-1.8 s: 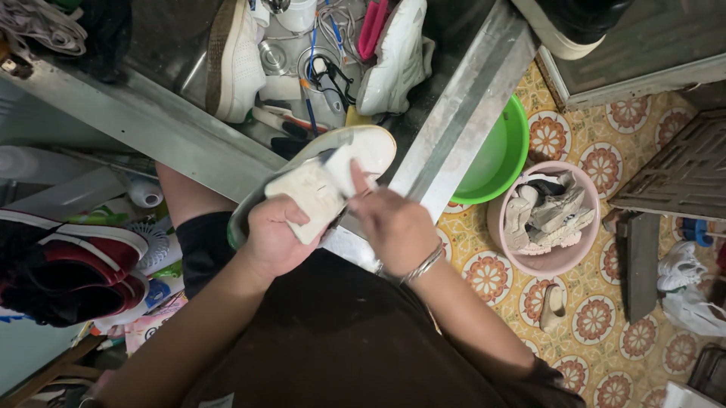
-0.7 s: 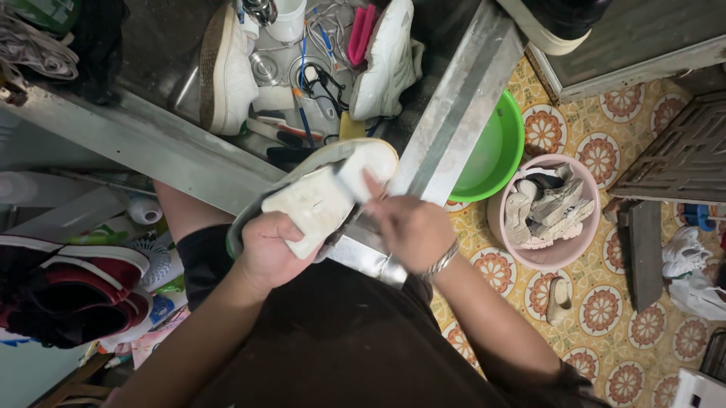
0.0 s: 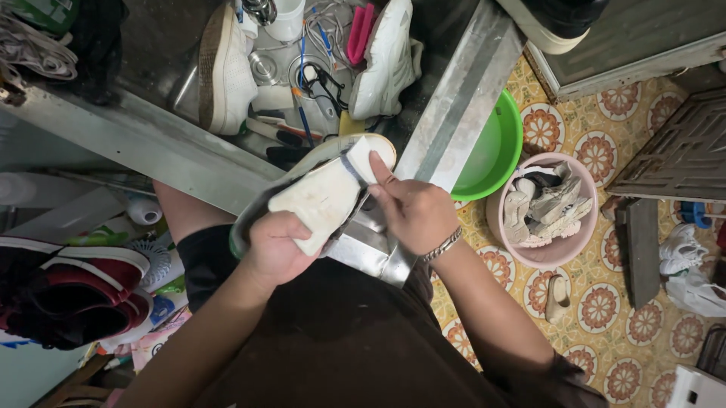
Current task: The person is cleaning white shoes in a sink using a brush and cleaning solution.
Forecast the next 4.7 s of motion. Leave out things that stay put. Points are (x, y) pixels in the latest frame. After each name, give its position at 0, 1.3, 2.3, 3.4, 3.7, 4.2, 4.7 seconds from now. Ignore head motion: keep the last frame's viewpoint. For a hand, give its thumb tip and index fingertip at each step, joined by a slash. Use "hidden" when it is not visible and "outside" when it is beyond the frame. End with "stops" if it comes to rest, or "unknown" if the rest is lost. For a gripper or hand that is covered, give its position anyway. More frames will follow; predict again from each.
white sneaker with green heel tab: (315, 190) (314, 193) (313, 190) (247, 160) (253, 162) (269, 166) (267, 168)
white scrub brush with dark bristles: (363, 161) (323, 191) (313, 216) hidden hidden (351, 153) (319, 167)
left hand: (298, 226)/(338, 180) (321, 238)/(344, 186) (299, 240)/(339, 190) (217, 170)/(246, 138) (249, 184)/(261, 147) (241, 161)/(278, 138) (234, 160)/(277, 135)
right hand: (371, 197)/(370, 188) (354, 212)/(350, 209) (349, 237)/(340, 230) (343, 173)/(345, 171) (355, 178)/(353, 173) (363, 184)/(365, 155) (334, 198)/(333, 159)

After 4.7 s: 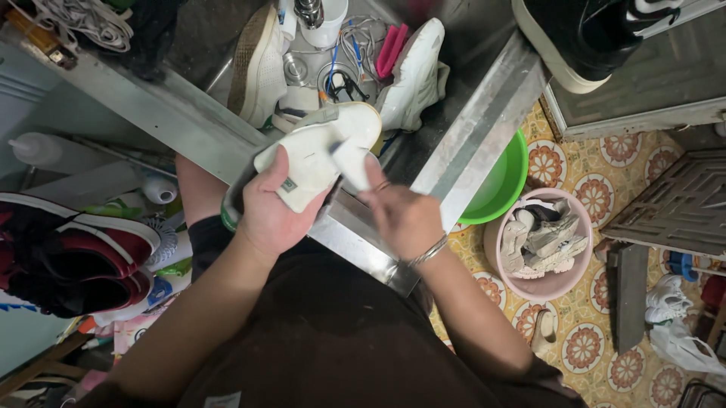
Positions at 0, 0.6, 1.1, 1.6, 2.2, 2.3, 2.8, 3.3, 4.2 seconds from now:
white scrub brush with dark bristles: (353, 164) (373, 151) (332, 187) (370, 147) (341, 167) (310, 198) (334, 177) (349, 153) (342, 146)
left hand: (276, 146)/(317, 129) (281, 152)/(323, 137) (276, 150)/(314, 127) (280, 151)/(322, 136) (274, 144)/(315, 132) (274, 141)/(320, 133) (284, 149)/(326, 138) (280, 142)/(328, 135) (319, 207)/(342, 154)
right hand: (363, 197)/(368, 159) (381, 183)/(388, 153) (346, 221)/(348, 188) (378, 177)/(386, 149) (357, 198)/(356, 168) (332, 226)/(329, 194) (357, 209)/(351, 187) (359, 186)/(361, 160) (356, 175)/(357, 143)

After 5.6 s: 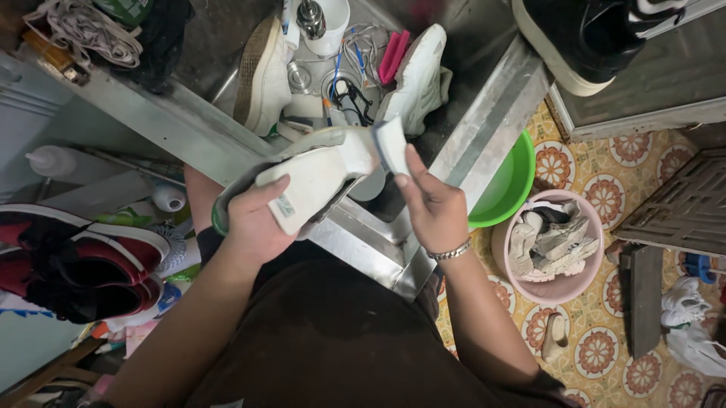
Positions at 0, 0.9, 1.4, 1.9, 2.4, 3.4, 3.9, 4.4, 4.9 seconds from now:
white sneaker with green heel tab: (302, 178) (292, 180) (297, 193) (280, 173) (282, 159) (333, 233) stops
white scrub brush with dark bristles: (391, 147) (360, 174) (320, 213) (363, 163) (362, 172) (356, 196) (357, 197) (365, 189) (379, 183)
left hand: (282, 178)/(316, 159) (287, 212)/(315, 168) (318, 220)/(324, 184) (298, 183)/(304, 157) (279, 189)/(275, 175) (361, 222)/(367, 202) (360, 229)/(360, 216) (359, 222)/(354, 207) (362, 222)/(364, 211)
right hand: (398, 179)/(408, 151) (373, 209)/(371, 190) (349, 229)/(349, 200) (376, 183)/(379, 163) (352, 187)/(349, 179) (377, 219)/(377, 189) (378, 220)/(376, 194) (383, 223)/(381, 210) (385, 222)/(382, 194)

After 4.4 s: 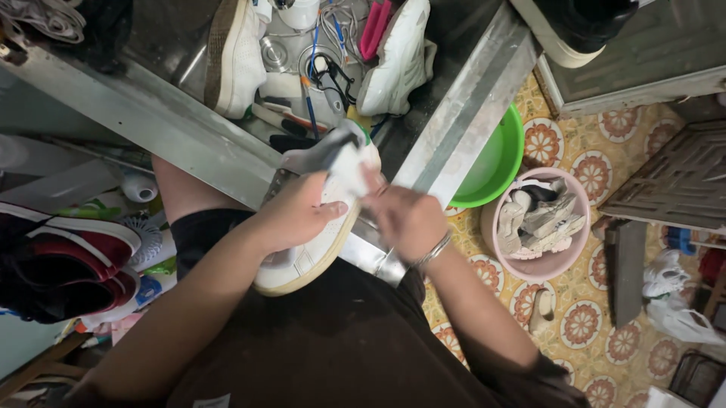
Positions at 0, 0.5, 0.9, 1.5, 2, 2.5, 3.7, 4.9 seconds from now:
white sneaker with green heel tab: (320, 215) (320, 218) (322, 215) (321, 211) (321, 205) (317, 207) (321, 208) (331, 204)
white scrub brush with dark bristles: (348, 171) (362, 164) (338, 199) (339, 190) (325, 201) (324, 201) (356, 178) (346, 231)
left hand: (343, 206)/(338, 190) (346, 206)/(348, 194) (347, 206)/(354, 188) (347, 237)/(349, 189) (333, 231)/(348, 171) (331, 218)/(344, 165) (333, 216)/(357, 170) (345, 204)/(363, 194)
right hand: (368, 206)/(365, 193) (369, 206)/(366, 176) (368, 220)/(365, 196) (363, 214)/(358, 186) (352, 223)/(347, 191) (354, 215)/(349, 185) (375, 212)/(367, 195) (376, 247)/(362, 229)

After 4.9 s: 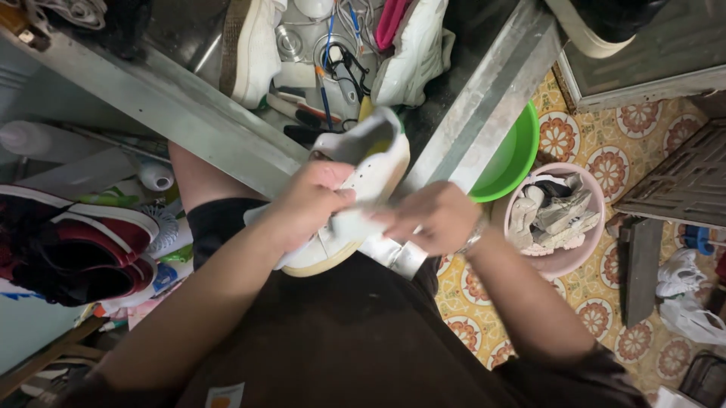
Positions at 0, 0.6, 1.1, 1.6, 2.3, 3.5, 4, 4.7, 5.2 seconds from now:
white sneaker with green heel tab: (343, 195) (333, 192) (239, 155) (220, 156) (321, 210) (332, 219) stops
white scrub brush with dark bristles: (357, 222) (338, 225) hidden hidden (363, 165) (369, 183) (401, 158) (378, 185) (376, 174)
left hand: (356, 195)/(375, 185) (338, 199)/(352, 186) (236, 178)/(253, 149) (292, 191)/(293, 157) (355, 187)/(358, 165) (361, 208)/(374, 162) (363, 208)/(378, 160) (360, 201)/(375, 154) (366, 198)/(377, 160)
right hand: (388, 239)/(374, 221) (368, 236)/(357, 226) (374, 154)/(375, 153) (356, 169)/(358, 162) (387, 185)/(393, 146) (400, 200)/(403, 166) (412, 184)/(418, 155) (396, 213)/(393, 185) (401, 193)/(405, 163)

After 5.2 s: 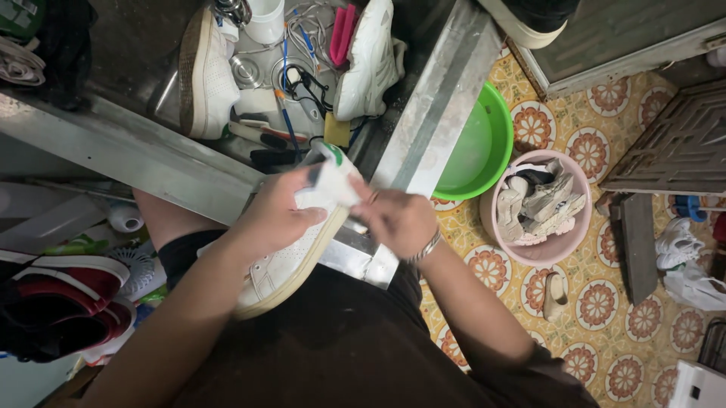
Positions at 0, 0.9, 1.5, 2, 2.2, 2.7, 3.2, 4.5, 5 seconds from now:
white sneaker with green heel tab: (297, 232) (302, 233) (303, 229) (303, 229) (301, 230) (301, 229) (303, 235) (231, 198) (243, 175)
white scrub brush with dark bristles: (334, 186) (335, 192) (352, 190) (334, 197) (342, 186) (366, 172) (334, 204) hidden hidden
left hand: (327, 211)/(335, 172) (333, 216)/(338, 171) (335, 208)/(340, 163) (335, 212)/(340, 168) (334, 210)/(342, 170) (334, 207)/(339, 162) (340, 218)/(342, 166) (214, 264)/(258, 226) (266, 288)/(264, 236)
right hand: (361, 201)/(360, 171) (361, 208)/(362, 180) (364, 220)/(359, 191) (360, 220)/(354, 191) (367, 204)/(364, 180) (375, 201)/(372, 168) (358, 221)/(350, 195) (340, 167)/(340, 156) (344, 169)/(346, 166)

